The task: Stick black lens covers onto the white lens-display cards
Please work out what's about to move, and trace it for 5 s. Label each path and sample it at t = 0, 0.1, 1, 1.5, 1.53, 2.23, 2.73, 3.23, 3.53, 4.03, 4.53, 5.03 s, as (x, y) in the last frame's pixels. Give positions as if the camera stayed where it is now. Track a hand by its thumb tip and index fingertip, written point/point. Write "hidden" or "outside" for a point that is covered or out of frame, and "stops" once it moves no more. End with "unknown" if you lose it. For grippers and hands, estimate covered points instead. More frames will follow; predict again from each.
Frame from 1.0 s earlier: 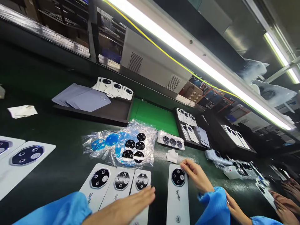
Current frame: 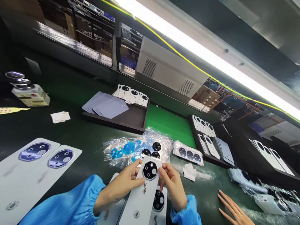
white lens-display card: (142, 194) (142, 192) (141, 184) (141, 184) (141, 185) (135, 182) (143, 175) (143, 173) (143, 172) (143, 173) (133, 157) (127, 174)
left hand: (151, 180)/(150, 164) (150, 178)/(150, 163) (150, 172)/(147, 164) (149, 172)/(147, 163) (149, 172)/(147, 163) (145, 166)/(140, 156) (150, 162)/(148, 153) (148, 162)/(148, 153) (147, 162)/(148, 153) (148, 162)/(148, 154) (141, 143)/(134, 136) (137, 158)/(132, 145)
right hand: (159, 166)/(157, 171) (158, 166)/(157, 172) (156, 161)/(155, 170) (155, 162)/(151, 169) (155, 163)/(151, 167) (227, 206)/(218, 201) (169, 169)/(167, 164) (155, 157)/(150, 159) (154, 157)/(149, 159) (154, 158)/(151, 156) (174, 159)/(170, 157) (157, 149)/(156, 144)

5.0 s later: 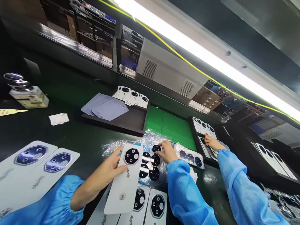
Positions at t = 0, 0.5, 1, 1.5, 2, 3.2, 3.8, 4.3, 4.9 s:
white lens-display card: (125, 179) (126, 181) (129, 185) (130, 192) (129, 189) (129, 189) (129, 189) (129, 189) (133, 197)
black round lens cover: (157, 149) (156, 148) (158, 148) (167, 165) (163, 167) (162, 168) (162, 168) (162, 168) (143, 176)
left hand: (136, 163)/(132, 149) (134, 167)/(134, 152) (136, 174)/(138, 159) (137, 181)/(138, 166) (137, 176)/(138, 162) (138, 176)/(139, 162) (137, 177)/(139, 161) (136, 177)/(139, 160) (139, 182)/(141, 171)
right hand: (157, 152)/(156, 147) (156, 152)/(156, 146) (159, 152)/(156, 145) (165, 168)/(166, 158) (163, 169)/(163, 161) (161, 171)/(163, 163) (161, 169)/(162, 163) (161, 171)/(162, 162) (142, 182)/(144, 168)

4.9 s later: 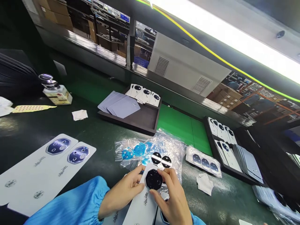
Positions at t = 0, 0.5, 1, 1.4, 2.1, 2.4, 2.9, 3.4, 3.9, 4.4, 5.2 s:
white lens-display card: (144, 201) (144, 201) (144, 200) (143, 200) (139, 202) (138, 202) (137, 202) (134, 208) (127, 208) (142, 209) (158, 191)
black round lens cover: (154, 179) (153, 179) (153, 179) (153, 178) (150, 180) (149, 181) (148, 179) (146, 182) (141, 184) (152, 184) (165, 173)
left hand: (151, 185)/(152, 173) (151, 185)/(153, 174) (151, 185)/(153, 174) (151, 180)/(152, 174) (149, 174)/(147, 177) (148, 175)/(148, 175) (149, 170)/(145, 175) (145, 191)/(147, 165) (149, 180)/(143, 172) (156, 168)/(151, 174) (163, 181)/(164, 165)
right hand: (153, 185)/(156, 171) (152, 186)/(153, 171) (153, 186)/(154, 171) (154, 184)/(153, 170) (146, 189)/(152, 172) (143, 186)/(151, 174) (162, 183)/(160, 173) (154, 192)/(151, 183) (148, 195)/(145, 189) (160, 181)/(155, 178) (172, 169)/(167, 173)

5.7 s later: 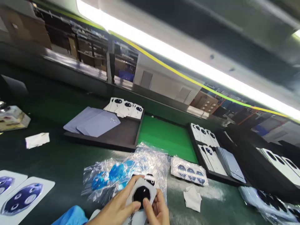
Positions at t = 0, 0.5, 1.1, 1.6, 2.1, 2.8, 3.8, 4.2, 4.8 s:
white lens-display card: (139, 210) (130, 221) (125, 222) (124, 218) (122, 220) (128, 216) (129, 220) (133, 207) (136, 196)
black round lens cover: (142, 197) (138, 206) (137, 196) (136, 194) (134, 196) (139, 191) (140, 191) (144, 188) (149, 175)
left hand: (139, 203)/(143, 177) (143, 191)/(137, 188) (146, 182)/(139, 184) (145, 176)/(139, 182) (146, 178)/(137, 182) (145, 172)/(138, 180) (144, 178)/(137, 179) (144, 186)/(140, 179) (131, 197)/(136, 183)
right hand: (146, 198)/(144, 191) (149, 199)/(144, 193) (144, 188)/(139, 187) (147, 187)/(143, 197) (143, 189)/(138, 197) (148, 184)/(145, 194) (148, 184)/(142, 189) (151, 185)/(149, 183) (145, 191)/(145, 190)

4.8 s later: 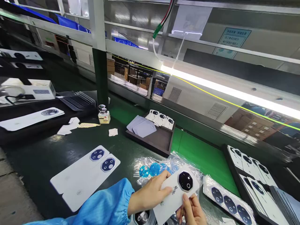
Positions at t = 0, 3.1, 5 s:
left hand: (172, 193)/(173, 184) (142, 133)/(142, 127) (136, 133)/(137, 122)
right hand: (184, 192)/(181, 195) (151, 115)/(150, 116) (147, 119)/(149, 119)

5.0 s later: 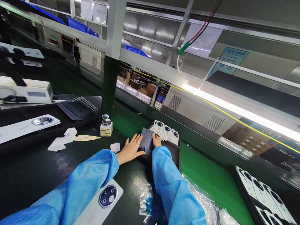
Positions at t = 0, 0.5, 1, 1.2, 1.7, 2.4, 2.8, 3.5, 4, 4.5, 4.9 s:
left hand: (142, 151)/(142, 137) (134, 156)/(140, 140) outside outside outside outside outside/(175, 222) outside/(181, 218) outside/(179, 217) outside/(180, 218) outside/(181, 221)
right hand: (153, 133)/(154, 132) (166, 137)/(165, 137) unknown

